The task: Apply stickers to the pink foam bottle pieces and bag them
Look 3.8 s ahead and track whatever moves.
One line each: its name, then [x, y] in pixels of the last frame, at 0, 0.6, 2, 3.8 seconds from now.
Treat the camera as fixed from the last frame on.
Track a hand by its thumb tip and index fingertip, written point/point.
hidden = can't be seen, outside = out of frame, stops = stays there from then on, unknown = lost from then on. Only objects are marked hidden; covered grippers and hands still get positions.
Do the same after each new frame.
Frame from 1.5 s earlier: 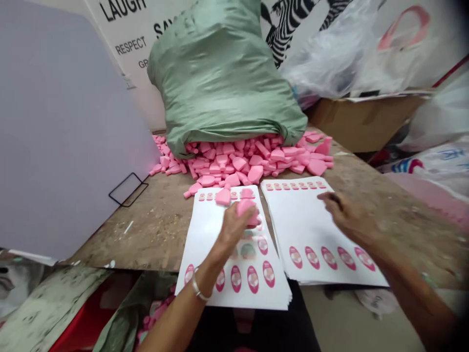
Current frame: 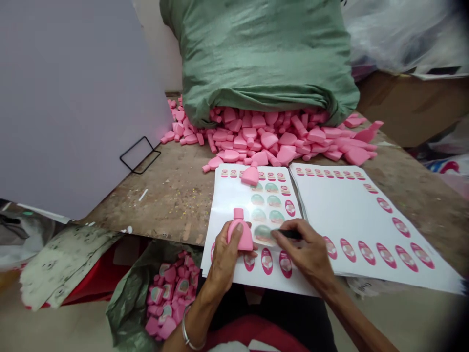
pink foam bottle: [240, 233] [250, 233] [193, 177] [193, 177]
pink foam bottle: [251, 175] [251, 175] [260, 169] hidden
small black sticker tool: [289, 234] [281, 233] [307, 220] [311, 229]
left hand: [241, 223]/[248, 225] [234, 216]/[260, 220] [266, 174]/[258, 167] unknown
right hand: [276, 228]/[283, 232] [267, 231]/[263, 226] [304, 219]/[303, 221] [291, 225]/[296, 227]

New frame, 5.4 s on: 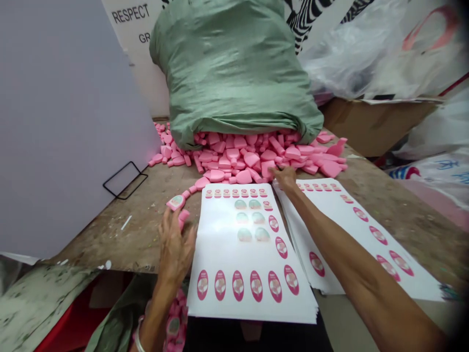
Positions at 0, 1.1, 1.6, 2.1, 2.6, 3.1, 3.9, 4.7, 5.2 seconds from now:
pink foam bottle: [182, 218] [168, 214] stops
pink foam bottle: hidden [250, 237] [251, 234] [251, 236] [203, 240] [197, 235] [187, 226] stops
pink foam bottle: hidden hidden hidden hidden hidden [253, 204] [234, 239] [235, 239] [239, 247]
small black sticker tool: hidden [277, 229] [287, 234] [282, 236] [275, 187] [280, 194] [258, 228] [263, 234] [251, 217]
left hand: [194, 225]/[188, 211] [255, 226]/[256, 227] [235, 219]/[256, 225] [239, 221]/[260, 226] [214, 242]/[212, 235] unknown

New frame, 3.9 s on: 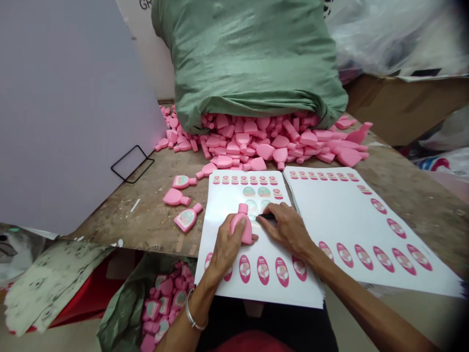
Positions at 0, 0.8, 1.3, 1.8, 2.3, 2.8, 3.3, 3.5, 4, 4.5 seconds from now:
pink foam bottle: [242, 226] [244, 225] [248, 233] [208, 224] [181, 217] stops
pink foam bottle: hidden hidden hidden [256, 159] [230, 204] [260, 208] [260, 207] [258, 210] [256, 211] [256, 215]
small black sticker tool: [267, 216] [275, 222] [262, 204] [268, 197] [274, 191] [281, 200] [298, 194] [277, 195] [306, 195] [280, 211]
left hand: [244, 216]/[247, 219] [225, 210]/[251, 215] [251, 236]/[253, 226] unknown
right hand: [260, 217]/[265, 218] [254, 219]/[264, 223] [248, 215]/[258, 196] [253, 158]/[263, 160] [271, 193]/[270, 197] [279, 199]/[279, 201] [283, 196]/[291, 195] [275, 197]/[277, 196] [286, 192]/[290, 194] [267, 212]/[263, 205]

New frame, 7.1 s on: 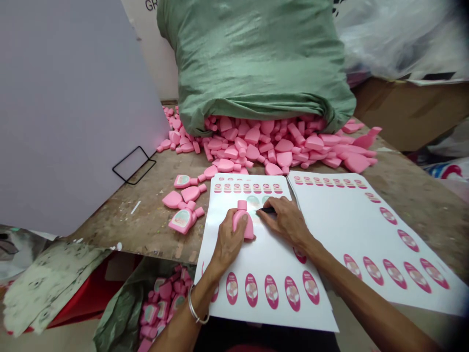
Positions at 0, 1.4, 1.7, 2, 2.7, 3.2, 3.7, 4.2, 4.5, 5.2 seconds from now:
pink foam bottle: [182, 219] [182, 219] [154, 207] [148, 201] stops
pink foam bottle: [243, 223] [211, 227] [182, 207] [192, 200] stops
pink foam bottle: hidden hidden [271, 165] [247, 202] [250, 211] [248, 210] [247, 210] [247, 212] [247, 212] [192, 231]
small black sticker tool: [267, 210] [281, 176] [273, 188] [262, 205] [269, 203] [270, 200] [280, 198] [277, 209] [270, 203] [274, 153]
left hand: [248, 214]/[247, 213] [218, 221]/[215, 218] [191, 202]/[181, 193] [249, 196]/[247, 196] [258, 200]/[254, 202] [254, 199]/[251, 202] [245, 194]/[249, 201] [232, 194]/[256, 201] [258, 211]/[256, 201] [223, 199]/[218, 182]
right hand: [260, 211]/[264, 212] [264, 181]/[273, 174] [267, 163]/[279, 164] [253, 205]/[256, 196] [265, 200]/[266, 205] [266, 198]/[268, 202] [268, 196]/[276, 198] [258, 209]/[255, 205] [257, 207]/[260, 198] [258, 160]/[267, 156]

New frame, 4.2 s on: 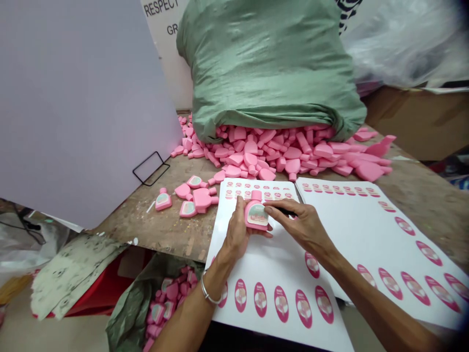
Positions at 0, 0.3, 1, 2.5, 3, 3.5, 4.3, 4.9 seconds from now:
pink foam bottle: [256, 212] [255, 212] [203, 228] stops
pink foam bottle: hidden hidden [272, 167] [271, 211] stops
small black sticker tool: [284, 210] [278, 205] [283, 159] [290, 206] [290, 206] [291, 207] [308, 210] [298, 210]
left hand: [242, 195]/[265, 203] [266, 211]/[264, 203] [234, 200]/[229, 184] [280, 203]/[274, 209] [278, 203]/[274, 208] [276, 202]/[273, 208] [260, 195]/[279, 204] [282, 211]/[281, 206]
right hand: [267, 209]/[264, 206] [265, 208]/[269, 200] [267, 165]/[276, 162] [291, 204]/[292, 207] [291, 204]/[292, 209] [286, 208]/[292, 210] [291, 204]/[286, 202] [283, 207]/[283, 202]

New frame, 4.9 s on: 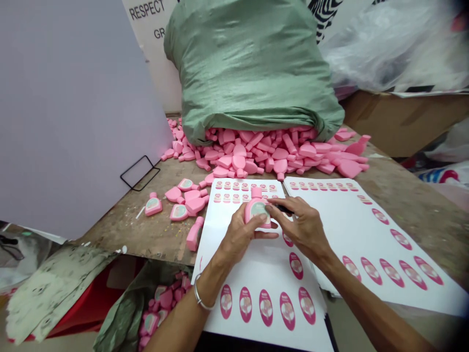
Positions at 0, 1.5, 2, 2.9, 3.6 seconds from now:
pink foam bottle: [186, 185] [147, 233] hidden hidden hidden
pink foam bottle: [174, 195] [129, 256] hidden hidden hidden
pink foam bottle: [153, 205] [110, 282] hidden hidden hidden
pink foam bottle: [193, 195] [150, 259] hidden hidden hidden
pink foam bottle: [196, 204] [148, 287] hidden hidden hidden
pink foam bottle: hidden hidden hidden [239, 220] [207, 237]
small black sticker tool: [283, 208] hidden [205, 230] [261, 229] [358, 231]
white sticker sheet: [255, 254] [255, 254] [255, 254] [255, 254] [300, 233]
right hand: [269, 207]/[270, 201] [165, 270]/[161, 243] [200, 235]/[199, 228] [243, 227]/[241, 229] [340, 225]/[342, 233]

